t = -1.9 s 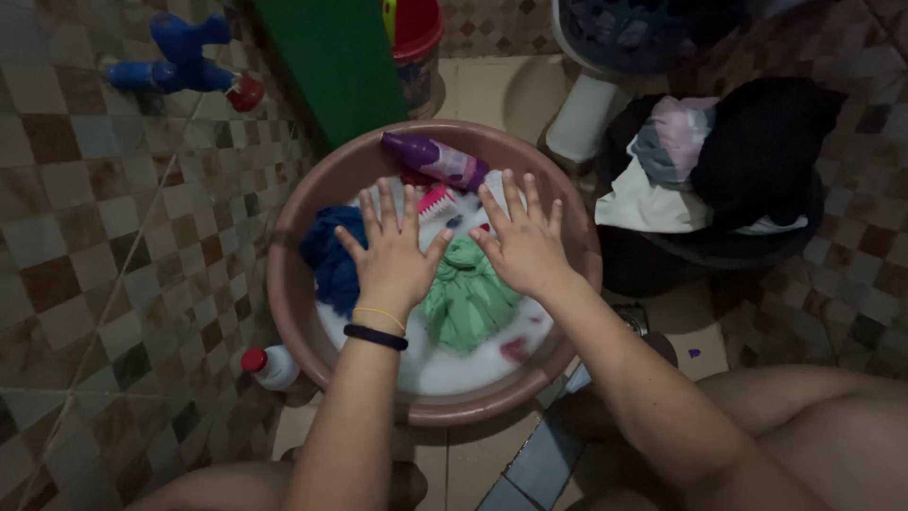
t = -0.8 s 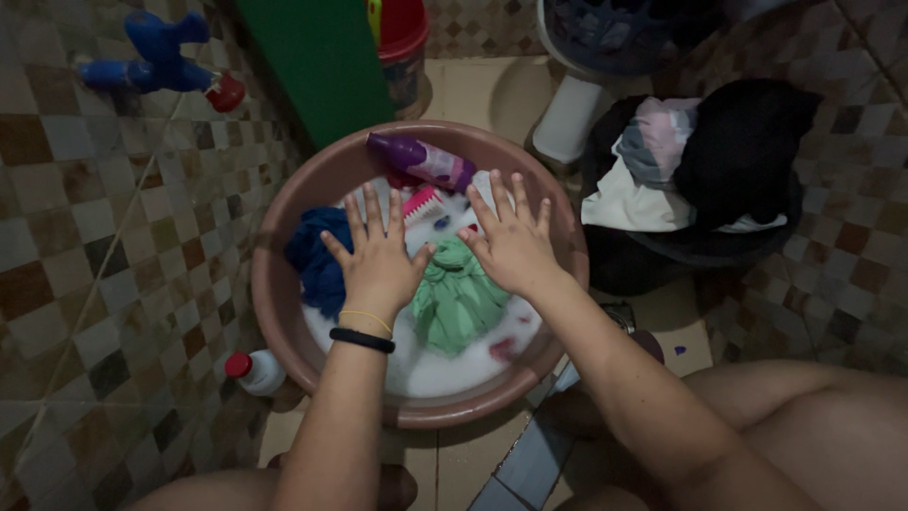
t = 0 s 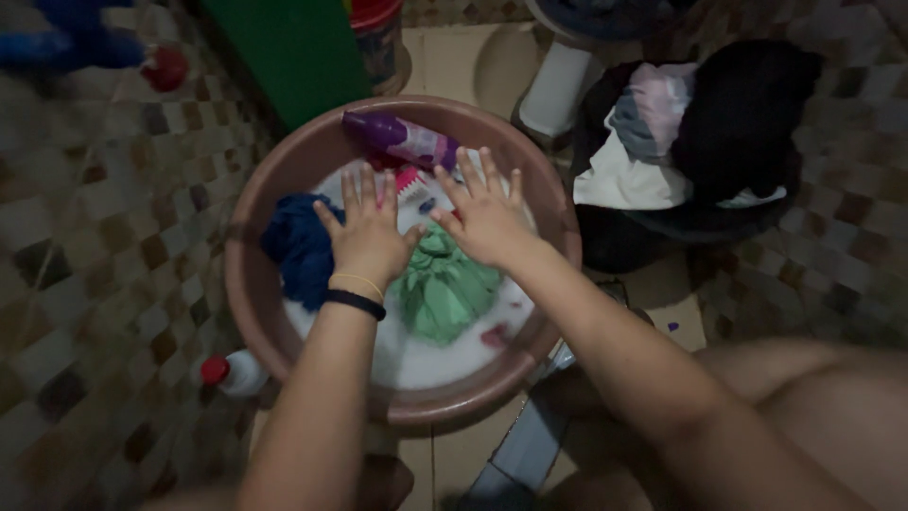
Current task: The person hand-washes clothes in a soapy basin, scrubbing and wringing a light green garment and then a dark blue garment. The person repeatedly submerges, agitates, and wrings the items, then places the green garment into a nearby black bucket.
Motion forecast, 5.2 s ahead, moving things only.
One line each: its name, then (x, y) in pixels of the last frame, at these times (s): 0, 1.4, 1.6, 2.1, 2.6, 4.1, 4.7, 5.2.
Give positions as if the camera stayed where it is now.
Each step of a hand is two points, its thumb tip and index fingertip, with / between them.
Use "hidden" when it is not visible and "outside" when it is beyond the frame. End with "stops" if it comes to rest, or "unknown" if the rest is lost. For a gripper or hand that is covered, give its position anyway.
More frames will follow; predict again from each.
light green garment: (444, 287) (450, 281) (448, 283) (382, 155) (430, 215) (406, 217) (412, 231) (391, 227)
left hand: (423, 230)/(388, 173) (432, 335)/(428, 333) (443, 300)/(447, 308) (265, 103)/(313, 95) (409, 212)/(421, 216) (418, 215)/(428, 212) (398, 218)/(366, 191) (267, 135)/(293, 138)
right hand: (434, 216)/(441, 168) (472, 349)/(477, 344) (468, 327)/(477, 321) (450, 184)/(439, 162) (431, 208)/(440, 198) (402, 233)/(408, 219) (447, 170)/(460, 179) (434, 219)/(423, 204)

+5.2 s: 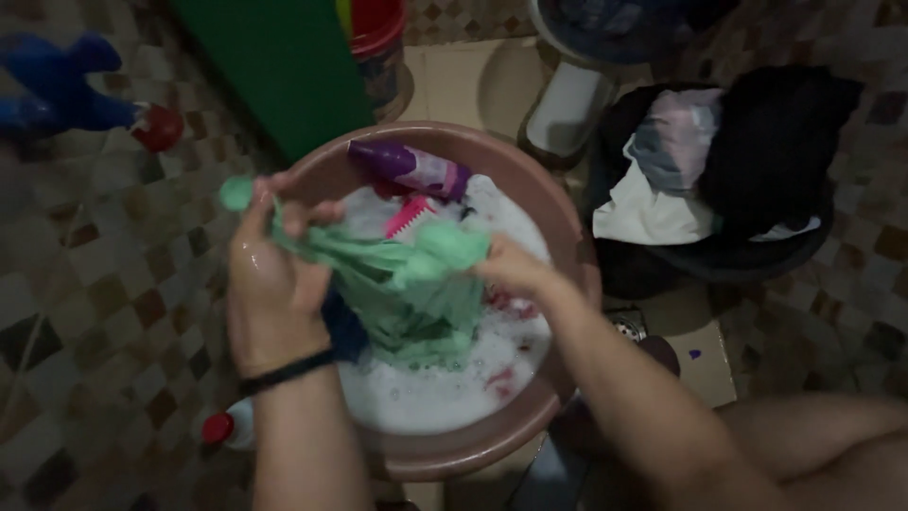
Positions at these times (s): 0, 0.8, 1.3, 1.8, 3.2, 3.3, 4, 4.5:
light green garment: (402, 284) (443, 274) (442, 278) (448, 271) (444, 278) (444, 277) (426, 264) (407, 282)
left hand: (265, 192)/(294, 193) (414, 247)/(418, 258) (375, 255)/(376, 268) (353, 237)/(337, 245) (311, 250)/(299, 252) (307, 249)/(297, 252) (266, 242)/(280, 260) (299, 290)/(290, 289)
right hand: (446, 268)/(433, 248) (487, 184)/(480, 184) (557, 160)/(546, 162) (559, 155)/(551, 168) (561, 179)/(561, 168) (562, 179)/(562, 167) (659, 107)/(618, 103) (393, 217)/(363, 170)

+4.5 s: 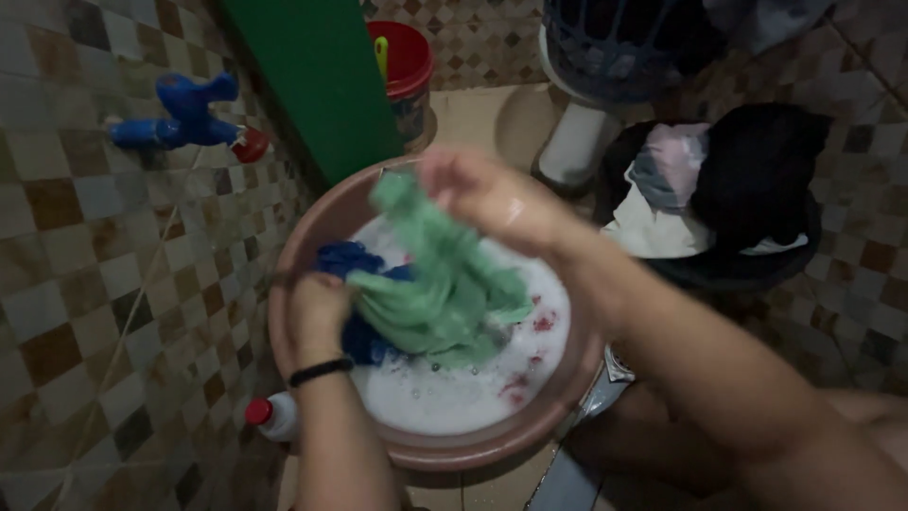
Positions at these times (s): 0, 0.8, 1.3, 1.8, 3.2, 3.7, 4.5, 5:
light green garment: (437, 284) (428, 324) (459, 317) (430, 323) (483, 272) (482, 289) (467, 302) (477, 295)
left hand: (344, 285)/(336, 285) (432, 351)/(432, 346) (476, 300)/(472, 282) (464, 256)/(485, 253) (486, 256)/(484, 263) (443, 244)/(468, 259) (472, 353)/(472, 354) (483, 326)/(476, 327)
right hand: (440, 206)/(418, 171) (508, 358)/(492, 341) (504, 232)/(500, 242) (476, 263)/(476, 249) (470, 259)/(468, 259) (500, 244)/(512, 252) (500, 353)/(506, 347) (491, 328)/(483, 301)

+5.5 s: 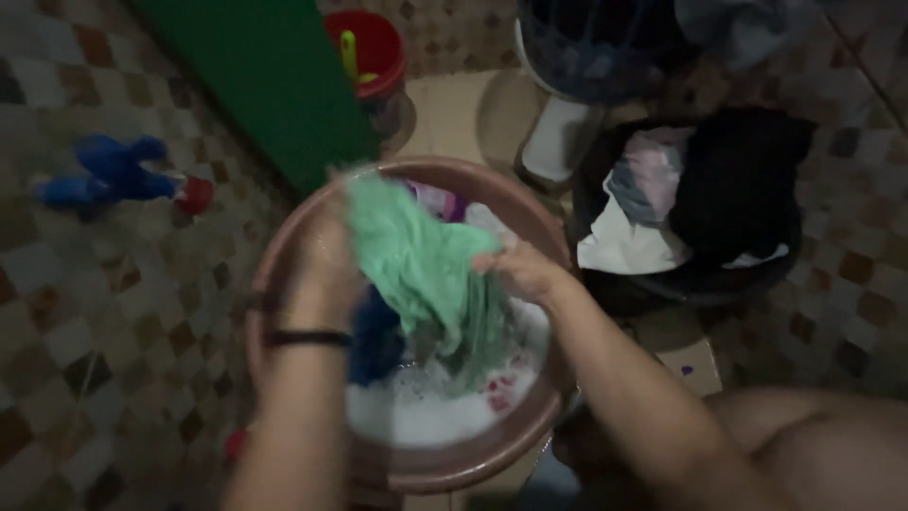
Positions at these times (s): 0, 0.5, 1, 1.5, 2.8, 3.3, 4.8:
light green garment: (426, 267) (476, 288) (440, 274) (454, 255) (448, 281) (463, 271) (480, 230)
left hand: (341, 180)/(386, 177) (452, 255)/(457, 258) (432, 205)/(432, 209) (435, 230)/(452, 231) (400, 233)/(421, 229) (440, 206)/(461, 208) (402, 212)/(430, 205)
right hand: (471, 263)/(460, 240) (458, 218)/(456, 224) (442, 217)/(449, 232) (438, 229)/(447, 207) (457, 217)/(431, 228) (484, 233)/(481, 233) (559, 115)/(523, 107)

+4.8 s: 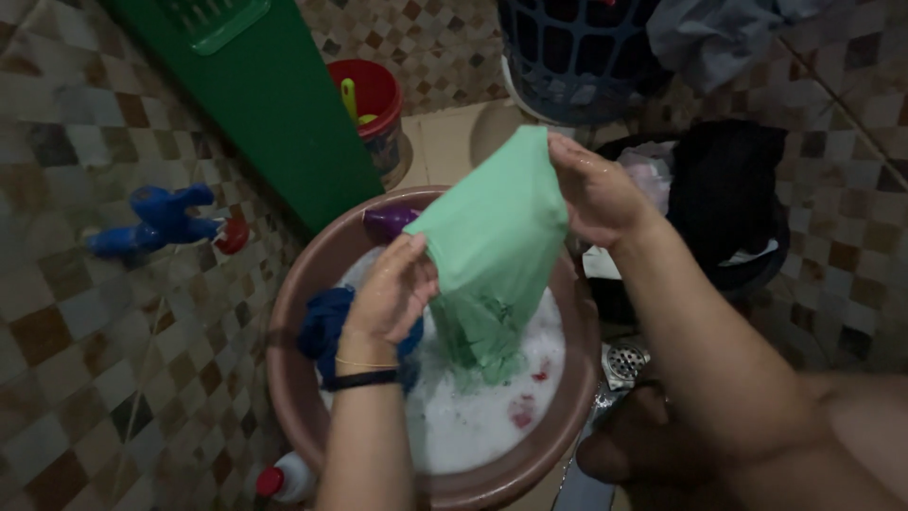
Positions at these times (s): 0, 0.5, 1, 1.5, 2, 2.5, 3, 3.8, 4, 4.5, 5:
light green garment: (492, 248) (484, 259) (473, 307) (471, 277) (471, 328) (478, 272) (479, 312) (486, 312) (481, 298) (508, 264) (502, 254)
left hand: (420, 237)/(443, 229) (439, 245)/(459, 242) (443, 237)/(459, 248) (450, 258)/(469, 260) (449, 244)/(454, 259) (449, 254)/(466, 254) (451, 231)/(456, 242) (465, 256)/(478, 269) (439, 234)/(454, 237) (415, 248)/(429, 251) (504, 303)/(499, 292)
right hand: (556, 142)/(523, 137) (555, 145)/(516, 139) (446, 218)/(438, 230) (433, 253)/(437, 236) (457, 279)/(454, 275) (457, 245)/(456, 228) (468, 259)/(470, 256) (468, 204)/(471, 212) (485, 240)/(479, 243) (589, 184)/(549, 189) (599, 168)/(497, 166)

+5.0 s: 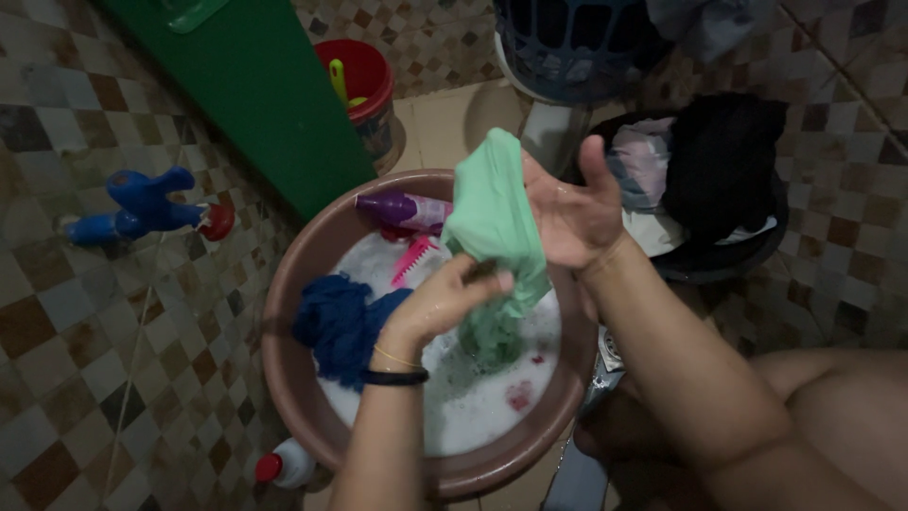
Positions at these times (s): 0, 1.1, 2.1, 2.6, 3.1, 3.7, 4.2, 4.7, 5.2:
light green garment: (497, 234) (485, 316) (452, 263) (462, 253) (436, 250) (456, 245) (478, 313) (453, 274) (476, 301)
left hand: (499, 285)/(494, 274) (462, 264)/(476, 271) (416, 237)/(442, 234) (406, 212)/(453, 202) (318, 233)/(404, 187) (229, 250)/(357, 224) (482, 286)/(486, 270) (438, 249)/(463, 245) (458, 267)/(466, 268)
right hand: (597, 141)/(490, 141) (465, 221)/(469, 227) (448, 223)/(434, 231) (474, 213)/(486, 210) (492, 228)/(477, 251) (600, 97)/(589, 101) (469, 284)/(444, 243) (436, 264)/(444, 235) (447, 296)/(450, 291)

